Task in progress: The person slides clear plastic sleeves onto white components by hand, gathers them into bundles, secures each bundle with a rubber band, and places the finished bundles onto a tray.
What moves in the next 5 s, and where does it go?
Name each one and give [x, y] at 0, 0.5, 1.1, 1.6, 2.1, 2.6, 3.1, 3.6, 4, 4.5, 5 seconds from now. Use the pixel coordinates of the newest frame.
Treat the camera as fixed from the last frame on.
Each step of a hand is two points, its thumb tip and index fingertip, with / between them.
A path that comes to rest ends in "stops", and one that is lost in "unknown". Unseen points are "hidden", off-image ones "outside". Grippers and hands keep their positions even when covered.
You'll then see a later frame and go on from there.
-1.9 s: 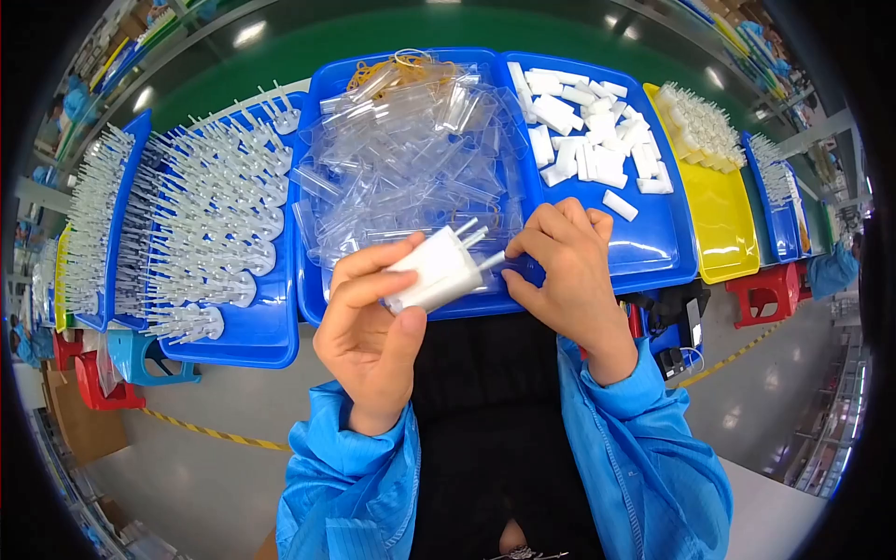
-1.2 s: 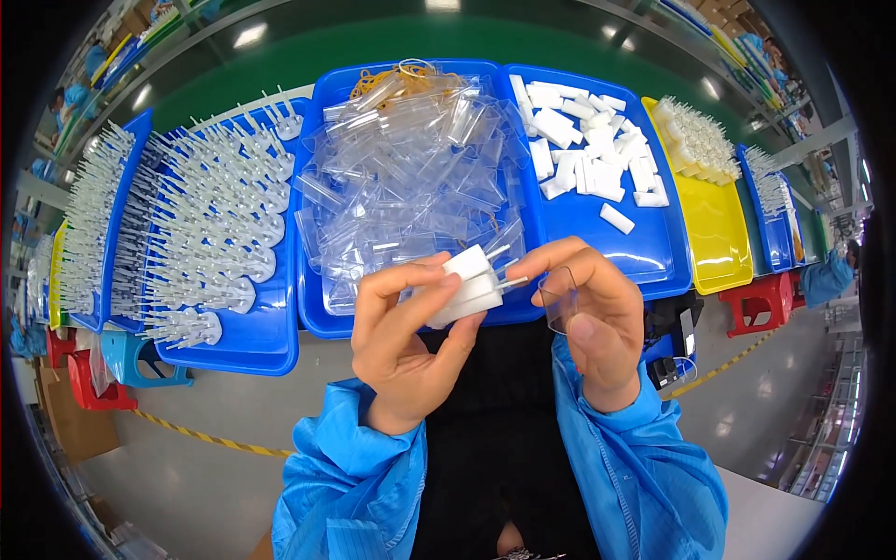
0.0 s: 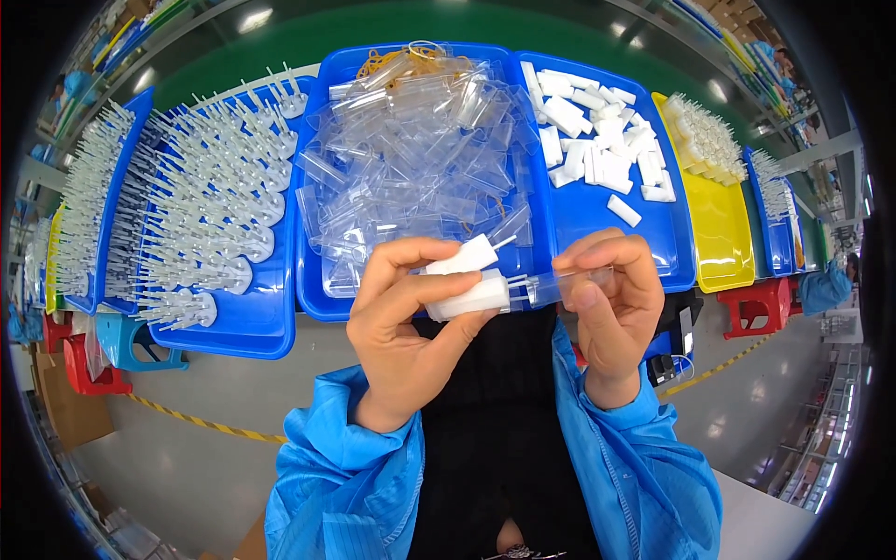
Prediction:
white foam and pin holder assembly: [466, 279] [466, 280] [479, 285] [502, 270] [413, 252] [423, 267] [453, 272] [442, 281] [445, 284] [458, 293] [455, 286]
clear plastic sleeve: [567, 284] [550, 284] [538, 282] [514, 250] [437, 238] hidden hidden hidden hidden hidden hidden
clear plastic sleeve: hidden hidden hidden hidden hidden hidden [550, 295] [541, 320] [584, 270] [553, 275] [550, 276]
left hand: [490, 308]/[478, 276] [489, 306]/[483, 274] [499, 312]/[492, 282] [505, 303]/[476, 258] [433, 282]/[395, 239] [426, 297]/[407, 282] [469, 298]/[438, 265] [463, 298]/[444, 267] [470, 309]/[456, 279] [482, 322]/[474, 288] [481, 312]/[467, 280]
right hand: [575, 290]/[585, 258] [554, 292]/[563, 264] [541, 279]/[545, 249] [483, 307]/[543, 206] [527, 248]/[541, 194] [497, 246]/[495, 220] [525, 322]/[516, 274] [520, 321]/[512, 277] [569, 276]/[561, 229] [583, 270]/[578, 231] [582, 265]/[570, 246]

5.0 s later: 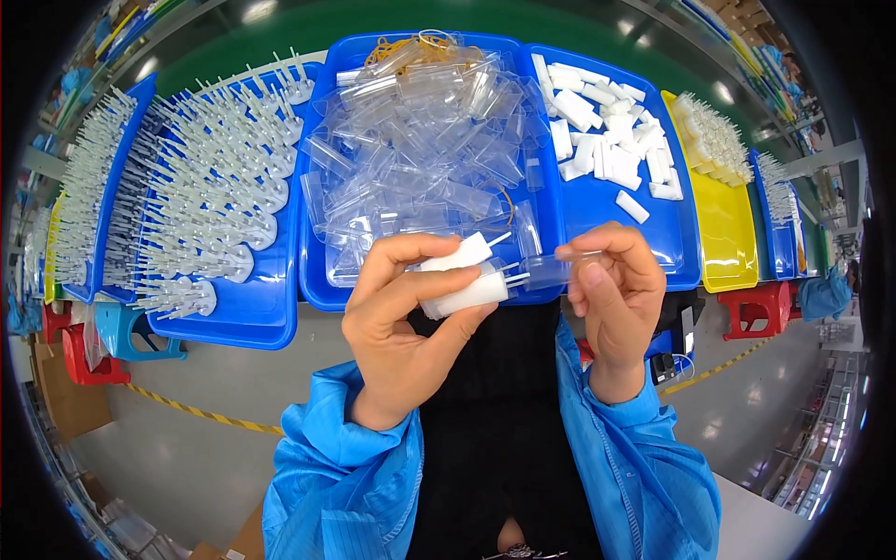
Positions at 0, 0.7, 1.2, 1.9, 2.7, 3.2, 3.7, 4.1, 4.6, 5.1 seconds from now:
white foam and pin holder assembly: [463, 277] [466, 282] [488, 267] [501, 259] [494, 258] [489, 261] [460, 265] [459, 273] [471, 277] [466, 276]
clear plastic sleeve: [560, 269] [544, 276] [548, 252] [530, 237] [505, 247] [508, 250] hidden hidden hidden hidden
clear plastic sleeve: hidden hidden hidden hidden hidden hidden [513, 206] [571, 239] [566, 288] [592, 263]
left hand: [489, 304]/[477, 271] [487, 303]/[483, 274] [499, 299]/[504, 256] [510, 290]/[466, 234] [511, 289]/[481, 240] [501, 289]/[470, 245] [453, 297]/[442, 264] [475, 310]/[462, 300] [489, 297]/[471, 271] [487, 302]/[462, 272]
right hand: [593, 259]/[581, 239] [558, 282]/[567, 253] [547, 265]/[572, 208] [464, 308]/[565, 194] [480, 296]/[525, 218] [546, 234]/[563, 184] [531, 232]/[534, 219] [545, 259]/[550, 203] [535, 316]/[524, 256] [617, 261]/[606, 207]

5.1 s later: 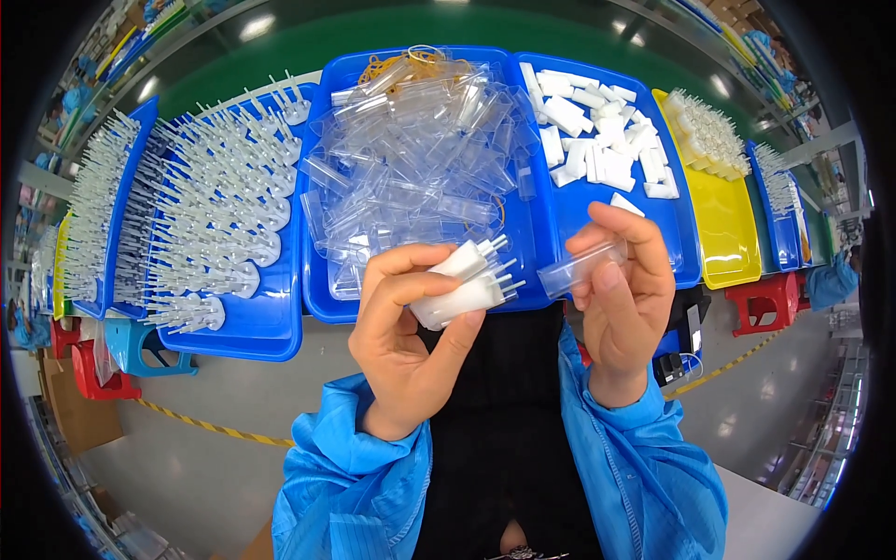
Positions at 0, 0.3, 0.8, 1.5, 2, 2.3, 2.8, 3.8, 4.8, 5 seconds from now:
white foam and pin holder assembly: [459, 286] [464, 289] [463, 289] [476, 285] [490, 277] [494, 275] [486, 276] [499, 259] [547, 229] [566, 229]
clear plastic sleeve: [581, 267] [547, 276] [542, 276] [542, 274] [537, 254] [519, 240] [494, 265] hidden hidden hidden
clear plastic sleeve: hidden hidden hidden hidden hidden hidden hidden [599, 254] [646, 184] [670, 219]
left hand: [481, 309]/[455, 281] [487, 310]/[467, 285] [485, 306]/[469, 283] [500, 304]/[488, 271] [502, 304]/[495, 262] [505, 296]/[495, 263] [512, 306]/[467, 260] [511, 293]/[498, 261] [572, 253]/[568, 209] [587, 263]/[587, 212]
right hand: [605, 263]/[593, 211] [565, 278]/[555, 226] [557, 278]/[548, 242] [543, 267]/[554, 225] [530, 262]/[568, 209] [472, 312]/[542, 196] [476, 309]/[517, 238] [594, 275]/[579, 230] [675, 208]/[652, 163] [695, 202]/[678, 182]

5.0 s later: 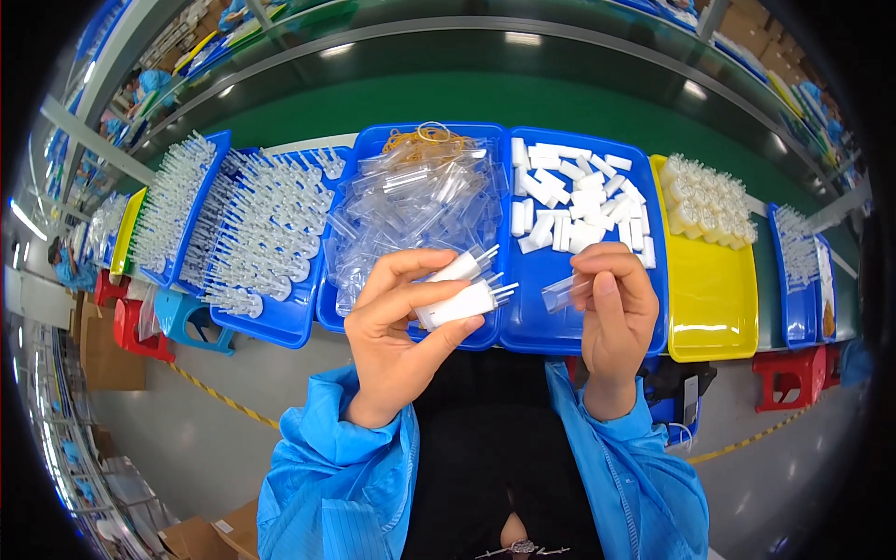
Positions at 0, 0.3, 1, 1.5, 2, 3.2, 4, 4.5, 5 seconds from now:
white foam and pin holder assembly: [456, 293] [455, 300] [420, 280] [432, 277] [438, 262] [382, 264] [376, 282] [398, 278] [431, 292]
clear plastic sleeve: [568, 291] [538, 289] [494, 277] [489, 273] [458, 253] hidden hidden hidden hidden
yellow rubber band: hidden hidden hidden hidden hidden [479, 251] [432, 298] [412, 282] [407, 286]
left hand: [477, 319]/[470, 282] [474, 323]/[466, 287] [448, 303]/[446, 276] [462, 300]/[456, 264] [474, 292]/[425, 236] [340, 252]/[387, 236] [332, 257]/[374, 243] [413, 304]/[414, 273] [397, 268]/[448, 255]
right hand: [597, 277]/[586, 258] [568, 277]/[566, 262] [512, 266]/[516, 253] [513, 259]/[522, 232] [444, 290]/[480, 213] [513, 232]/[513, 227] [476, 294]/[473, 304] [425, 315]/[415, 252] [398, 328]/[418, 266]

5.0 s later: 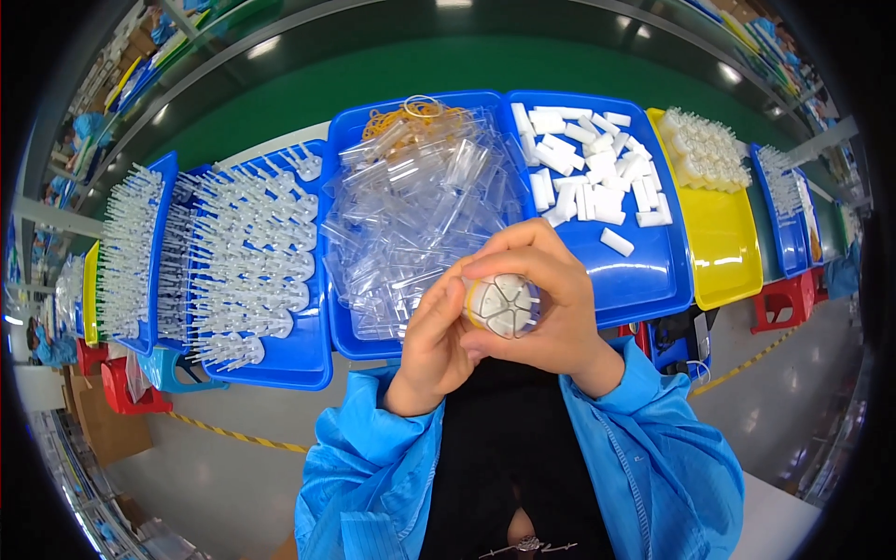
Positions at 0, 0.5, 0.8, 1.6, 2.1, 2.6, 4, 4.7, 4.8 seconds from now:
white foam and pin holder assembly: [503, 304] [742, 216] [713, 219] [701, 193] stops
white plastic pin holder: [235, 350] [235, 350] [235, 350] [235, 350] [268, 324] [298, 337] [491, 318] [515, 326] [516, 328]
white foam piece: [616, 242] [616, 242] [616, 242] [616, 242] [605, 241] [607, 249] [512, 312] [510, 336] [510, 338]
left hand: [441, 279]/[490, 249] [461, 295]/[488, 258] [469, 289]/[494, 267] [297, 347]/[289, 351] [283, 329]/[275, 329] [286, 341]/[285, 330] [489, 330]/[491, 306] [492, 347]/[492, 313] [493, 346]/[496, 314]
right hand: [460, 348]/[473, 273] [709, 206]/[732, 201] [690, 223]/[703, 213] [711, 234]/[722, 222] [620, 242]/[625, 226] [611, 262]/[618, 243] [530, 321]/[545, 300] [604, 237]/[623, 215] [611, 233]/[622, 214]

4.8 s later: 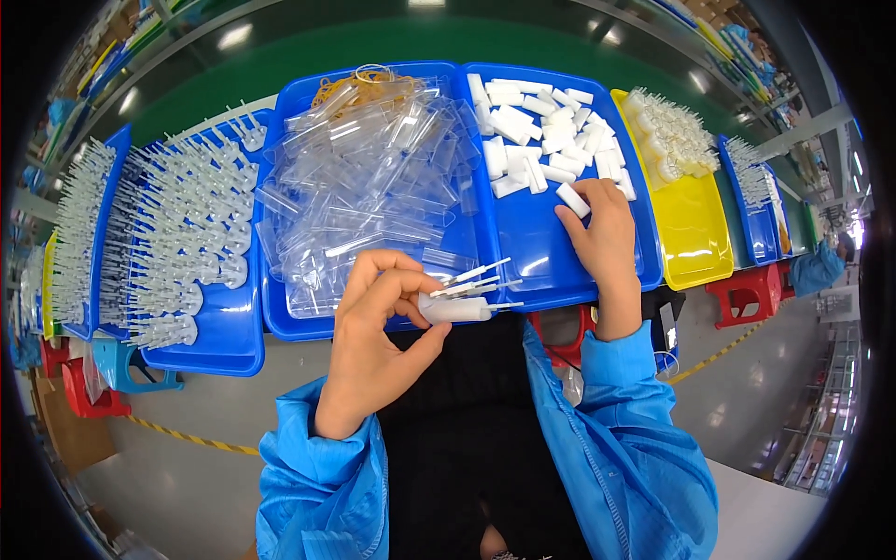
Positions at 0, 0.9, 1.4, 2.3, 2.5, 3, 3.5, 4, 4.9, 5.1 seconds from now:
white plastic pin holder: [462, 290] [465, 286] [456, 280] [447, 280] [443, 282] [443, 283] [443, 284] [430, 283] [457, 282] [446, 288]
white foam piece: [458, 309] [476, 312] [469, 304] [461, 301] [462, 303] [465, 304] [469, 305] [458, 302] [470, 309] [461, 316]
white foam piece: [573, 200] [559, 222] [530, 248] [542, 256] [536, 242] [526, 254] [483, 277] [483, 268] [481, 287] [472, 293]
white foam piece: hidden [536, 177] [536, 177] [536, 177] [536, 177] [536, 177] [536, 177] [536, 177] [539, 178] [542, 199]
left hand: [439, 323]/[441, 283] [445, 299]/[441, 286] [441, 293]/[433, 284] stops
right hand: [571, 207]/[583, 186] [568, 229]/[562, 210] [532, 265]/[530, 241] [559, 247]/[559, 222] [542, 247]/[547, 223] [536, 253]/[564, 238] [505, 270]/[530, 262] [494, 276]/[510, 254] [545, 192]/[547, 179] [552, 210]/[550, 197]

